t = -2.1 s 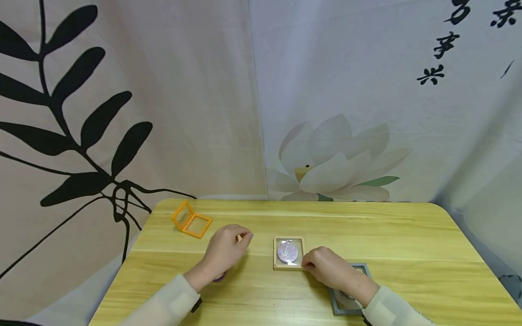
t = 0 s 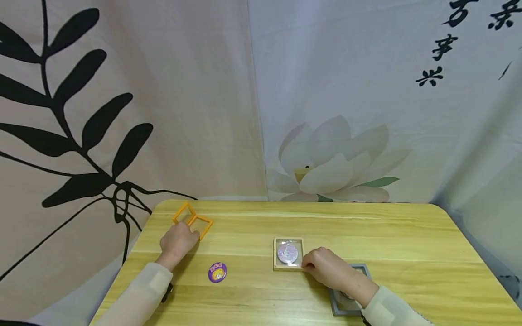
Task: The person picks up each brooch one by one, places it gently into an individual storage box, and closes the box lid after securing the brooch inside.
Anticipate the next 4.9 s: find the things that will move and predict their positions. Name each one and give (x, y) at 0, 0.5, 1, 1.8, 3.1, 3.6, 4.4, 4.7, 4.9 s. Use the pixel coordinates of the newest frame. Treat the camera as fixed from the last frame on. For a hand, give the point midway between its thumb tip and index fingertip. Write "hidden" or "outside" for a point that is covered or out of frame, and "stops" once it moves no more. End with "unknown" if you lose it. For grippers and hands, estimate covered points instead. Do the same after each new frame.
orange hinged display box: (194, 221) (200, 224) (207, 228) (209, 230) (210, 230) (211, 235) (221, 246) (222, 250) (224, 252)
purple and yellow round brooch: (218, 273) (218, 273) (218, 273) (218, 273) (216, 272) (226, 252) (233, 248) (231, 249) (230, 253)
left hand: (188, 237) (191, 242) (197, 246) (198, 248) (198, 248) (201, 253) (209, 264) (211, 267) (212, 270)
right hand: (297, 269) (297, 269) (285, 263) (228, 269) (216, 276) (222, 254) (227, 250) (226, 251) (225, 255)

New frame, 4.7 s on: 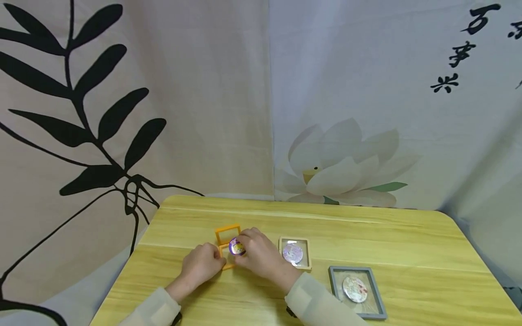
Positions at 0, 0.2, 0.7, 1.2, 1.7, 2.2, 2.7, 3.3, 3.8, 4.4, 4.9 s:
orange hinged display box: (229, 246) (231, 249) (234, 253) (235, 254) (235, 254) (235, 255) (236, 254) (236, 255) (236, 259) stops
purple and yellow round brooch: (237, 246) (236, 250) (237, 258) stops
left hand: (216, 263) (218, 266) (219, 269) (220, 270) (219, 270) (219, 270) (220, 270) (220, 270) (219, 269) (220, 253) (224, 266)
right hand: (232, 248) (231, 252) (233, 261) (233, 265) (231, 266) (232, 256) (241, 234) (240, 235) (239, 246) (239, 254) (240, 264)

